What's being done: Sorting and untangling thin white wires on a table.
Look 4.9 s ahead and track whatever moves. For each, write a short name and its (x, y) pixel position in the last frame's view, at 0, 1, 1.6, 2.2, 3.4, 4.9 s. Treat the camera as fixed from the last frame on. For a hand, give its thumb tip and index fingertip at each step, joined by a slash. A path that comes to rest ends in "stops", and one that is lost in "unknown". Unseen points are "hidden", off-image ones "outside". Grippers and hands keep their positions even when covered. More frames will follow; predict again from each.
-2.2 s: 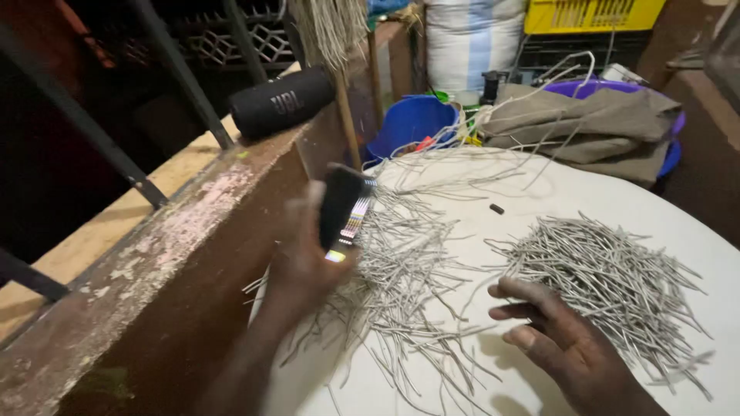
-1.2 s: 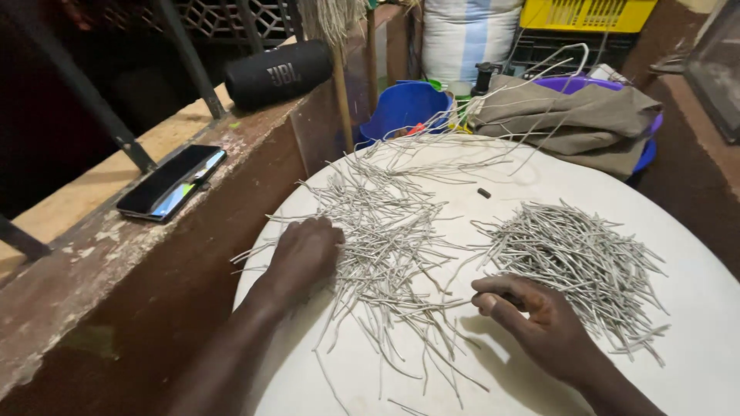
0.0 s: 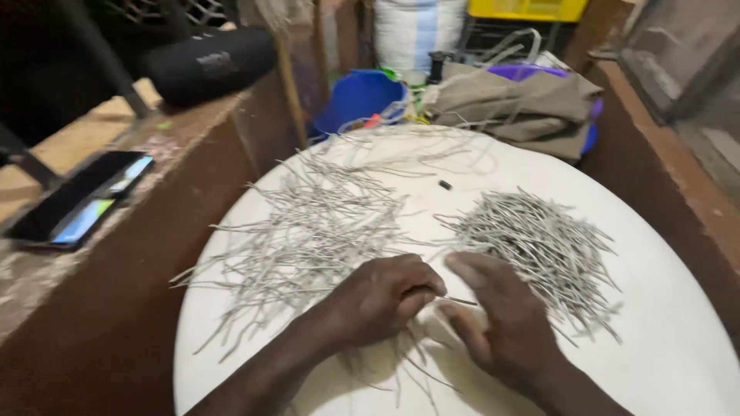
thin white wire piece: (444, 297) (444, 276) (450, 282) (453, 285) (458, 284) (451, 288)
left hand: (430, 297)/(441, 293) (436, 281)/(443, 273) (441, 286)/(446, 275) (445, 289)/(447, 276) (444, 288)/(449, 287) (445, 295)/(447, 285)
right hand: (446, 308)/(450, 259) (453, 290)/(446, 308) (463, 298)/(454, 313) (462, 298)/(450, 303) (471, 299)/(464, 324) (461, 302)/(463, 322)

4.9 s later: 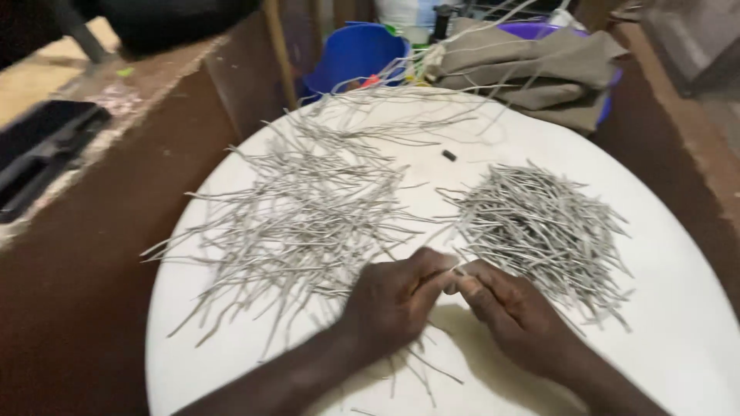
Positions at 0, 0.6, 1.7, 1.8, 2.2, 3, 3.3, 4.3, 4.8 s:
thin white wire piece: (456, 270) (454, 280) (470, 278) (470, 280) (543, 212) hidden hidden hidden hidden
thin white wire piece: hidden hidden hidden hidden hidden (359, 251) (418, 263) (445, 260) (460, 267)
left hand: (450, 280)/(453, 269) (439, 288)/(448, 278) (464, 290)/(482, 276) (456, 279)/(466, 251) (307, 235)/(319, 229) (354, 251)/(354, 252) (392, 269)/(395, 270) (419, 265)/(406, 285) (458, 306)/(468, 281)
right hand: (465, 285)/(465, 306) (462, 295)/(447, 277) (462, 293)/(449, 320) (479, 280)/(471, 310) (534, 216)/(538, 202) (466, 272)/(462, 258) (448, 275)/(478, 272) (476, 270)/(474, 269) (486, 257)/(475, 253)

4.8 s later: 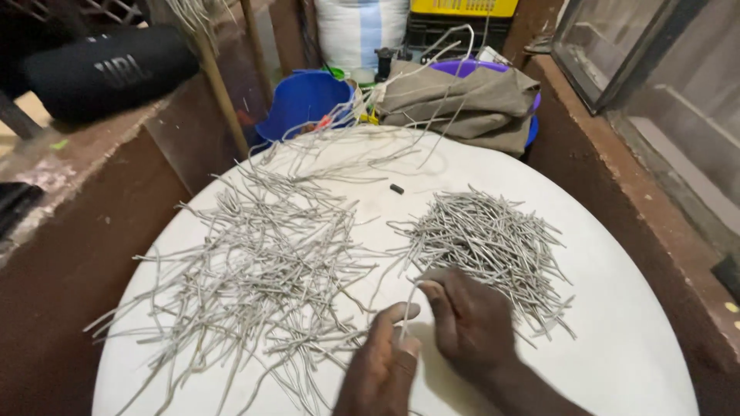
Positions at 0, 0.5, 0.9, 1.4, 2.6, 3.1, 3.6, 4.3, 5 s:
thin white wire piece: (410, 300) (413, 319) (414, 308) (406, 305) (403, 298) (399, 318) (398, 325) stops
left hand: (413, 340)/(422, 313) (382, 356)/(405, 321) (428, 348)/(425, 345) (390, 332)/(376, 341) (378, 318)/(373, 339) (385, 329)/(396, 349) (388, 327)/(394, 359) (395, 330)/(383, 365) (392, 345)/(372, 355)
right hand: (431, 289)/(422, 285) (441, 323)/(422, 314) (434, 290)/(418, 288) (438, 296)/(424, 294) (440, 289)/(435, 299) (465, 287)/(453, 280) (408, 327)/(404, 352) (418, 336)/(434, 352) (414, 343)/(422, 347)

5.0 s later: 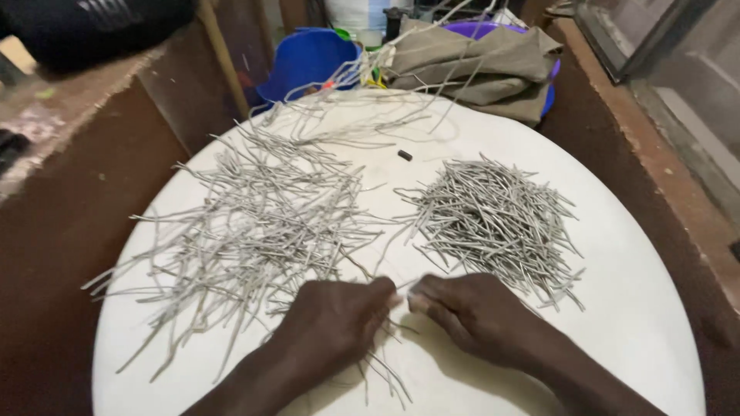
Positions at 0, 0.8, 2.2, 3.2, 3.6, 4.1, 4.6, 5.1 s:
thin white wire piece: (402, 292) (407, 329) (501, 207) hidden hidden hidden hidden hidden
thin white wire piece: hidden hidden hidden (375, 271) (393, 274) (392, 256) (400, 264) (414, 281)
left hand: (395, 307)/(374, 317) (372, 344)/(372, 340) (361, 269)/(377, 250) (370, 275)/(368, 279) (380, 280)/(386, 268) (379, 258)/(387, 275) (384, 273)/(387, 262) (387, 296)/(397, 294)
right hand: (417, 306)/(424, 311) (442, 344)/(442, 348) (500, 209)/(493, 206) (481, 217)/(503, 174) (411, 280)/(420, 288) (404, 274)/(397, 303) (420, 275)/(404, 283) (435, 292)/(423, 285)

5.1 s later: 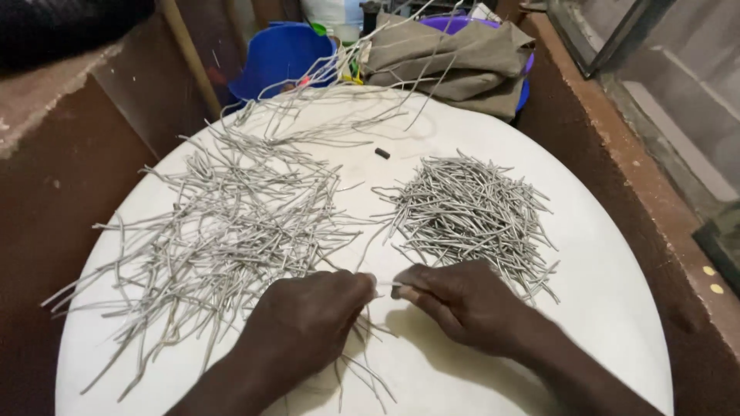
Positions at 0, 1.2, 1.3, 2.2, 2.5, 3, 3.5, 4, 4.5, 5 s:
thin white wire piece: (385, 284) (378, 301) (375, 287) (368, 285) (388, 294) (484, 207) hidden hidden hidden hidden
thin white wire piece: hidden hidden hidden hidden hidden hidden (359, 293) (371, 282) (377, 274) (385, 297)
left hand: (358, 301)/(368, 298) (358, 318)/(347, 318) (359, 291)/(358, 295) (354, 275)/(366, 272) (385, 287)/(398, 286) (331, 298)/(320, 309) (347, 298)/(346, 292) (366, 286)/(350, 300) (368, 277)/(370, 295) (348, 318)/(352, 327)
right hand: (406, 295)/(395, 287) (399, 315)/(401, 312) (398, 294)/(390, 299) (366, 303)/(388, 324) (372, 305)/(362, 323) (468, 203)/(472, 198) (385, 305)/(374, 279) (377, 296)/(389, 298) (392, 270)/(378, 263) (394, 302)/(401, 313)

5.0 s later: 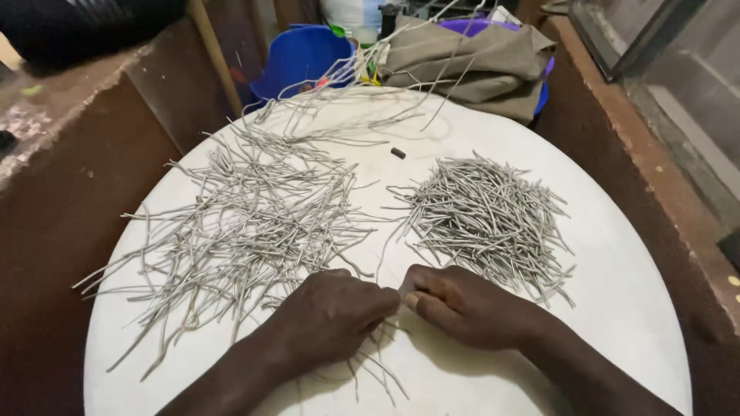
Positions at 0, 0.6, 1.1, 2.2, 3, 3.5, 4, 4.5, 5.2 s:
thin white wire piece: (401, 295) (393, 266) (396, 271) (402, 292) (409, 305) (404, 303) (400, 314) (402, 318) (407, 289)
left hand: (365, 313)/(369, 322) (378, 279)/(382, 271) (378, 273)/(385, 278) (400, 297)/(408, 306) (407, 310)/(415, 308) (400, 310)/(401, 311) (382, 316)/(368, 321) (378, 327)/(376, 326) (401, 297)/(416, 281)
right hand: (410, 300)/(417, 310) (412, 280)/(405, 279) (416, 272)/(412, 307) (408, 304)/(408, 340) (403, 308)/(393, 340) (400, 311)/(412, 340) (417, 304)/(418, 323) (411, 326)/(454, 337) (413, 301)/(381, 279)

